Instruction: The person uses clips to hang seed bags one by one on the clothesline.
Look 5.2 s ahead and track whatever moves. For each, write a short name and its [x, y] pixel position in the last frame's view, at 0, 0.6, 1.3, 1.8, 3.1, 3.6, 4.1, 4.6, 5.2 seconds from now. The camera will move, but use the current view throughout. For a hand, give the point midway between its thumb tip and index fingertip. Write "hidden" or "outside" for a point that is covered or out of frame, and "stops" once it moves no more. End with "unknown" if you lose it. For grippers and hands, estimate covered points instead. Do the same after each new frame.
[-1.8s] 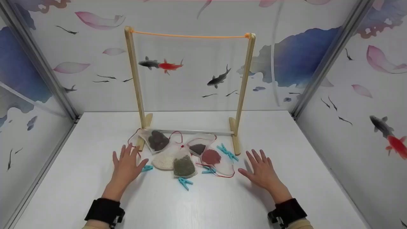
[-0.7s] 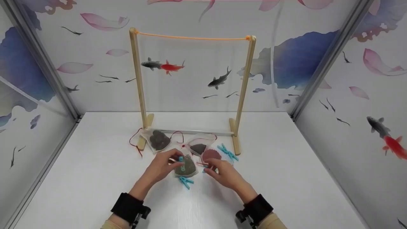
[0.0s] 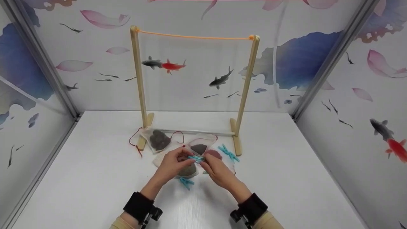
mesh bag of green seeds: [188, 170] [188, 170] [186, 164] [176, 148] [221, 80] [232, 62] [232, 66] [229, 67] [231, 75]
blue clothespin: [196, 158] [205, 150] [212, 135] [222, 114] [243, 39] [242, 42] [239, 47] [238, 46] [238, 50]
left hand: [197, 158] [183, 151] [185, 150] [179, 137] [219, 68] [231, 52] [236, 51] [236, 50] [235, 57]
right hand: [203, 163] [214, 152] [219, 138] [232, 117] [252, 39] [250, 40] [248, 44] [246, 46] [242, 48]

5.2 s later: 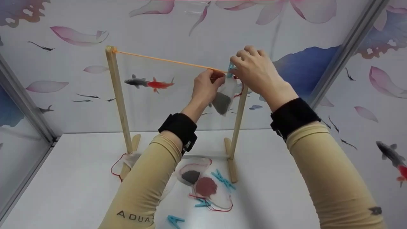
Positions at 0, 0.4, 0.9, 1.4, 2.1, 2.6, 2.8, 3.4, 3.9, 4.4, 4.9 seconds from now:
blue clothespin: [175, 221] [175, 221] [175, 221] [175, 221] [175, 221] [178, 221] [183, 218] [194, 207] [197, 207] [206, 198] [227, 185]
left hand: [227, 78] [226, 80] [222, 84] [209, 118] [185, 213] [182, 220] [188, 218] [198, 208] [201, 209] [206, 195] [219, 202]
right hand: [235, 69] [233, 70] [232, 69] [223, 94] [202, 210] [199, 219] [197, 216] [201, 210] [203, 211] [217, 203] [237, 190]

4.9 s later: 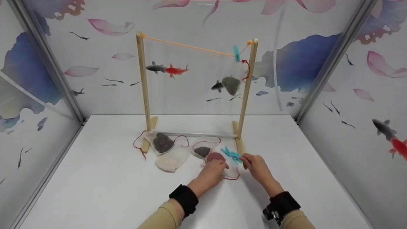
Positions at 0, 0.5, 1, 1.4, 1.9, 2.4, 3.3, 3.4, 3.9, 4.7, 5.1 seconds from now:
mesh bag of red seeds: [218, 159] [216, 159] [215, 142] [211, 123] [211, 92] [211, 82] [212, 86] stops
blue clothespin: [234, 156] [233, 156] [232, 136] [229, 105] [229, 62] [227, 53] [224, 59] [224, 59] [224, 56] stops
left hand: [227, 171] [226, 170] [220, 137] [213, 107] [212, 74] [213, 62] [215, 66] [214, 69] [209, 90] [207, 156] [209, 169]
right hand: [243, 161] [242, 160] [241, 142] [240, 110] [239, 66] [236, 54] [229, 59] [228, 59] [224, 77] [216, 169] [218, 171]

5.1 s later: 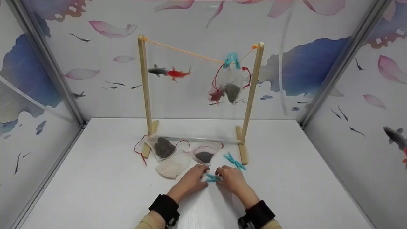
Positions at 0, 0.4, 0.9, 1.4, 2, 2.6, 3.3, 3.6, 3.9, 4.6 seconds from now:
blue clothespin: [213, 178] [213, 181] [206, 185] [206, 178] [208, 170] [208, 170] [206, 172] stops
left hand: [211, 177] [211, 182] [211, 177] [211, 173] [212, 168] [212, 171] stops
right hand: [221, 178] [221, 180] [211, 185] [208, 181] [212, 173] [212, 172] [214, 175] stops

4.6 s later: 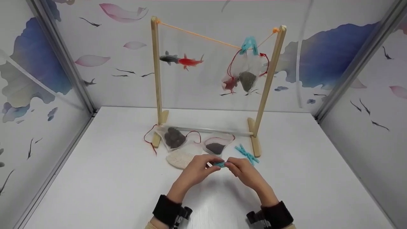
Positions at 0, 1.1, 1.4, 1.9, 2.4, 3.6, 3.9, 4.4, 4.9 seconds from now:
mesh bag of white seeds: [181, 158] [181, 158] [174, 158] [177, 146] [181, 134] [214, 78] [216, 78] [219, 83] [219, 83]
blue clothespin: [220, 165] [235, 155] [233, 154] [235, 139] [236, 100] [228, 47] stops
left hand: [225, 164] [202, 160] [200, 154] [190, 145] [189, 117] [218, 52] [222, 53] [216, 69] [213, 101]
right hand: [228, 167] [245, 160] [244, 159] [246, 143] [247, 105] [236, 49] [234, 50] [233, 53] [241, 91]

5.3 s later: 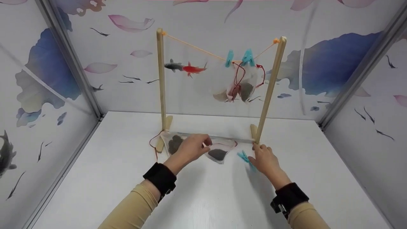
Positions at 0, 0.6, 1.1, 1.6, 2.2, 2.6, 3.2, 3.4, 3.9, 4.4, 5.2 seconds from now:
blue clothespin: [251, 164] [251, 165] [221, 183] [216, 177] [217, 169] [217, 171] [216, 172] [216, 171] [215, 169] [217, 165] [238, 155]
left hand: [214, 147] [217, 179] [218, 181] [218, 175] [219, 168] [219, 170] [219, 170] [219, 170] [218, 170] [221, 163] [223, 162]
right hand: [253, 154] [258, 169] [228, 184] [219, 176] [222, 173] [222, 176] [223, 177] [223, 176] [222, 175] [226, 169] [248, 162]

